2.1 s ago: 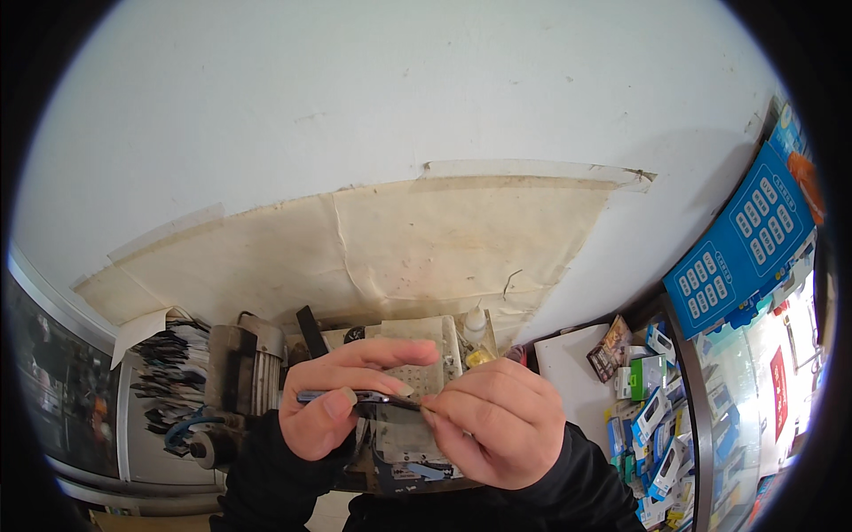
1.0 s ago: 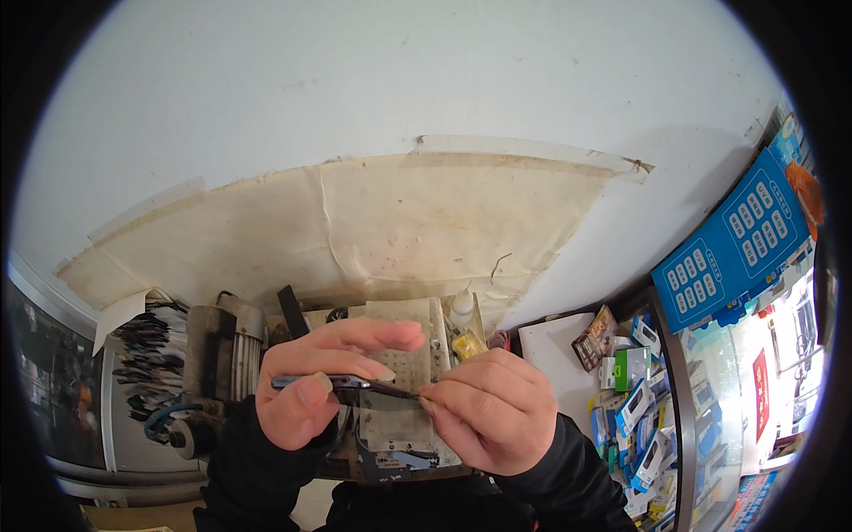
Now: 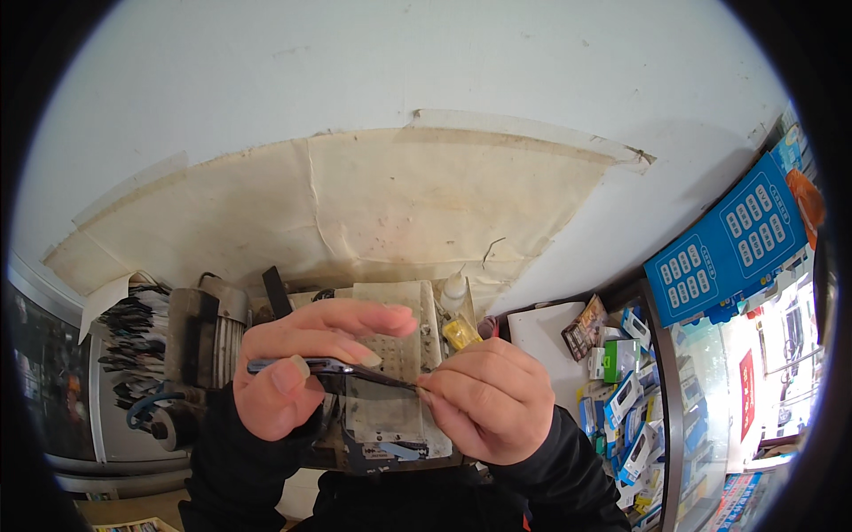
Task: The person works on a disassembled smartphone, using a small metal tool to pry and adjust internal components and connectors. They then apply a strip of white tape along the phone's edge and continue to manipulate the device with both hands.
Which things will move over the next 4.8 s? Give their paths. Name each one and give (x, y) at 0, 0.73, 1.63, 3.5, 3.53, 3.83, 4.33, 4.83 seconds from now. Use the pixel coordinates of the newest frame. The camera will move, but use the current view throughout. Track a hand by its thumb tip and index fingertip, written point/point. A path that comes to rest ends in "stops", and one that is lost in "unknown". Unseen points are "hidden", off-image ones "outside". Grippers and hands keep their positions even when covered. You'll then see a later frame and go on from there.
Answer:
left hand: (275, 367)/(363, 364) (268, 360)/(357, 354) (253, 357)/(340, 355) (242, 354)/(335, 353) (238, 354)/(335, 352) (243, 356)/(339, 357) (230, 357)/(333, 354) (237, 354)/(332, 357)

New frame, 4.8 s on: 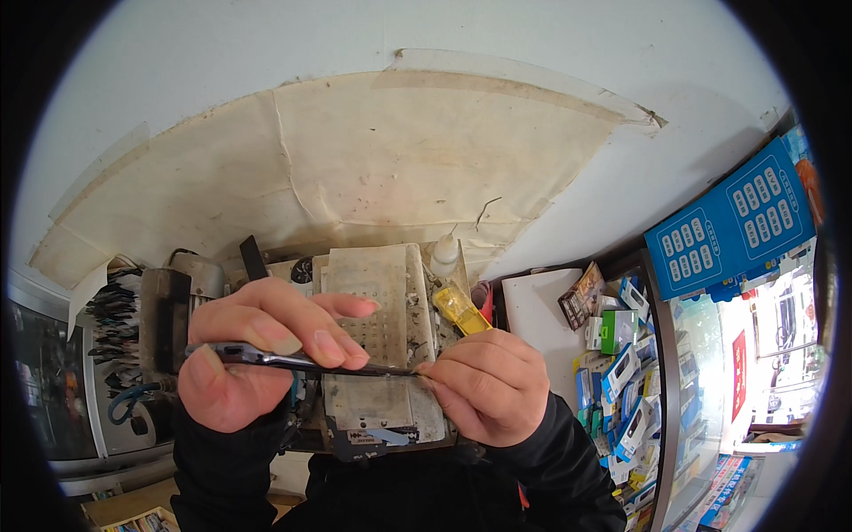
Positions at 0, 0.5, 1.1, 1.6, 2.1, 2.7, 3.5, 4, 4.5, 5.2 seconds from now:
black smartphone: (296, 363) (292, 365) (289, 360) (292, 352) (293, 349) (304, 360) (305, 353) (304, 352) (307, 349) (308, 322)
double-edged razor blade: hidden hidden (421, 371) (422, 370) (426, 367) (424, 370) (437, 363) (426, 367) (427, 360) (431, 330)
left hand: (177, 349)/(283, 351) (168, 353)/(281, 341) (164, 350)/(275, 329) (163, 342)/(269, 309) (155, 322)/(251, 275) (180, 337)/(249, 320) (150, 327)/(204, 254) (177, 320)/(253, 234) (178, 317)/(255, 253) (185, 300)/(253, 220)
right hand: (434, 377)/(431, 362) (434, 380)/(432, 363) (438, 377)/(433, 363) (434, 377)/(436, 361) (433, 375)/(434, 353) (424, 382)/(434, 339) (451, 383)/(455, 343) (429, 372)/(440, 366) (424, 369)/(437, 364) (432, 339)/(442, 338)

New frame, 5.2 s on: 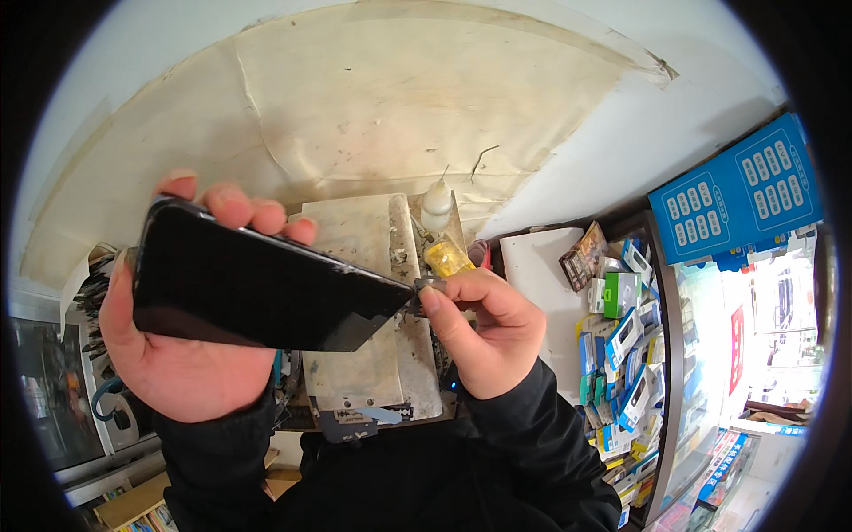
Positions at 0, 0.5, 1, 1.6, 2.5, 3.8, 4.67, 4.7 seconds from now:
double-edged razor blade: (422, 291) (418, 286) (415, 287) (411, 286) (408, 290) (403, 296) (389, 295) (389, 295)
left hand: (113, 274)/(185, 166) (120, 269)/(181, 164) (122, 263)/(186, 157) (131, 248)/(191, 151) (134, 244)/(196, 150) (140, 241)/(201, 163) (167, 257)/(199, 199) (171, 257)/(202, 202)
right hand: (423, 302)/(434, 300) (414, 298)/(426, 299) (411, 298)/(420, 299) (407, 296)/(413, 296) (405, 301)/(404, 300) (400, 301)/(395, 298) (453, 258)/(463, 233) (453, 251)/(475, 214)

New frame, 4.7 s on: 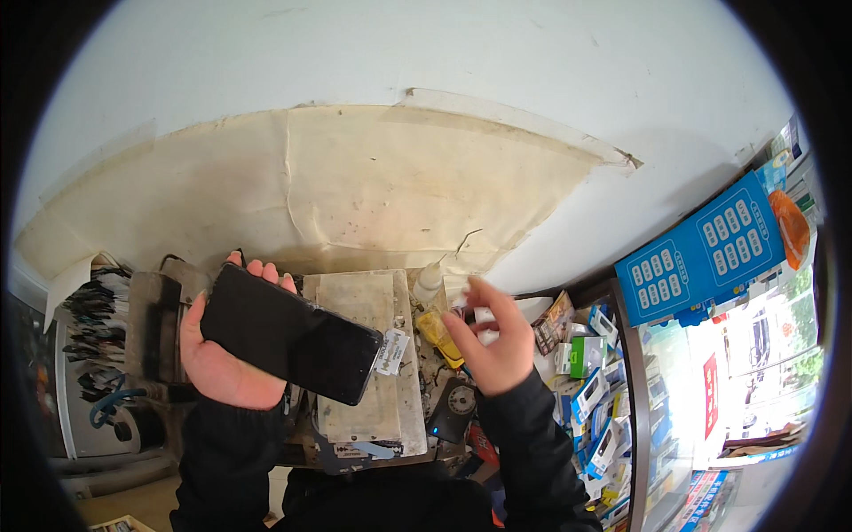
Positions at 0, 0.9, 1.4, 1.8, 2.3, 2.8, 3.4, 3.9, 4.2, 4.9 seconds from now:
black smartphone: (289, 338) (305, 350) (306, 349) (306, 348) (307, 350) (304, 352) (301, 362) (314, 380) stops
double-edged razor blade: (391, 351) (399, 364) (400, 362) (400, 362) (401, 362) (399, 362) (406, 375) (422, 389) stops
white squeeze bottle with needle tip: (429, 283) (487, 400) (475, 396) (476, 397) (503, 370) (442, 283) (430, 282) stops
left hand: (203, 293)/(238, 250) (225, 308)/(257, 275) (224, 308)/(257, 277) (230, 307)/(258, 274) (225, 310)/(258, 278) (222, 314)/(252, 279) (212, 312)/(238, 278) (225, 319)/(247, 290) stops
right hand: (442, 319)/(460, 289) (482, 429)/(495, 373) (473, 425)/(479, 370) (471, 426)/(478, 371) (494, 398)/(511, 333) (430, 297)/(446, 269) (412, 379)/(410, 384) (419, 398)/(418, 414) (417, 398)/(423, 413) (411, 397)/(421, 410)

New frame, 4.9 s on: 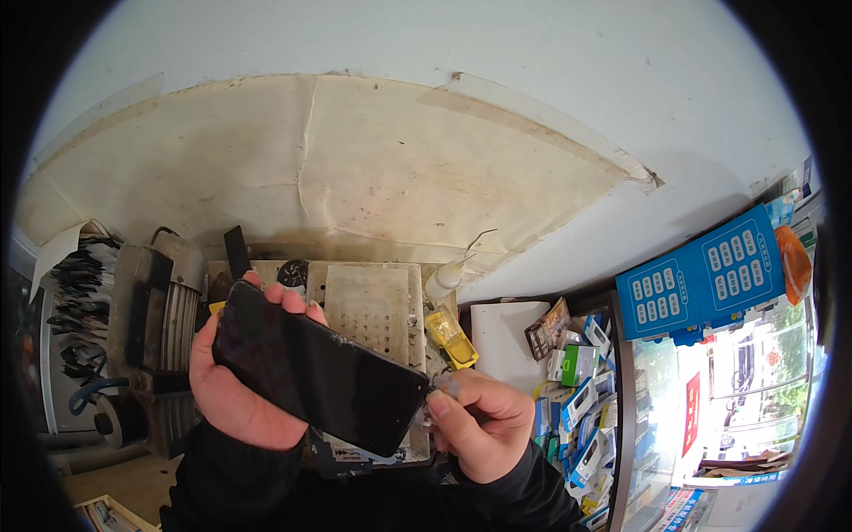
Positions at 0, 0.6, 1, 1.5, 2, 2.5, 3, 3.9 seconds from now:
black smartphone: (318, 374) (315, 377) (287, 359) (275, 369) (277, 371) (285, 367) (287, 366) (305, 365)
double-edged razor blade: (439, 392) (441, 395) (414, 376) (402, 380) (400, 383) (406, 381) (406, 380) (418, 384)
small clear plastic pry strip: hidden hidden hidden hidden hidden hidden (434, 416) (416, 415)
left hand: (217, 306)/(249, 275) (212, 309)/(246, 275) (181, 308)/(213, 264) (170, 321)/(198, 272) (173, 327)/(203, 279) (180, 325)/(213, 271) (183, 319)/(217, 270) (207, 302)/(242, 261)
right hand: (425, 405)/(434, 419) (425, 404)/(438, 424) (445, 415)/(432, 406) (407, 462)/(410, 443) (408, 458)/(405, 443) (409, 440)/(431, 412) (431, 425)/(437, 406) (427, 426)/(428, 429)

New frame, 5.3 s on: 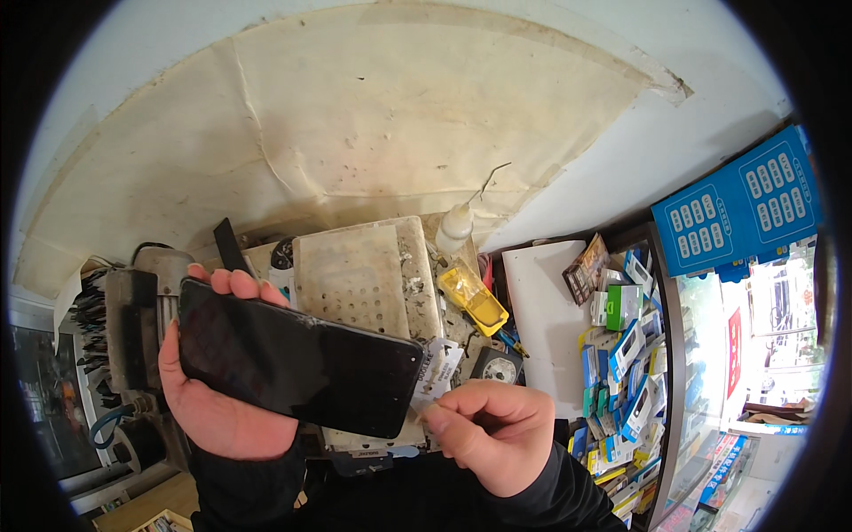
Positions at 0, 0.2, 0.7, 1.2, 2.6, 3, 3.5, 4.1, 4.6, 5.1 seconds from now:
black smartphone: (296, 364) (296, 367) (296, 369) (281, 365) (314, 400) (312, 403) (248, 402) outside outside outside
double-edged razor blade: (438, 368) (439, 372) (440, 374) (422, 363) (471, 412) (473, 418) (507, 423) hidden hidden hidden
small clear plastic pry strip: (419, 407) (418, 410) (419, 412) (460, 405) hidden hidden hidden hidden hidden hidden
left hand: (172, 322)/(194, 263) (173, 323)/(194, 265) (170, 327)/(192, 269) (160, 330)/(179, 268) (183, 340)/(210, 291) (177, 341)/(205, 288) (105, 366)/(114, 294) (120, 505)/(146, 514) outside (138, 523)/outside
right hand: (431, 422)/(428, 420) (428, 417)/(428, 424) (426, 418)/(428, 426) (462, 418)/(460, 404) (466, 421)/(461, 433) (466, 427)/(463, 441) (502, 428)/(496, 440) outside outside outside

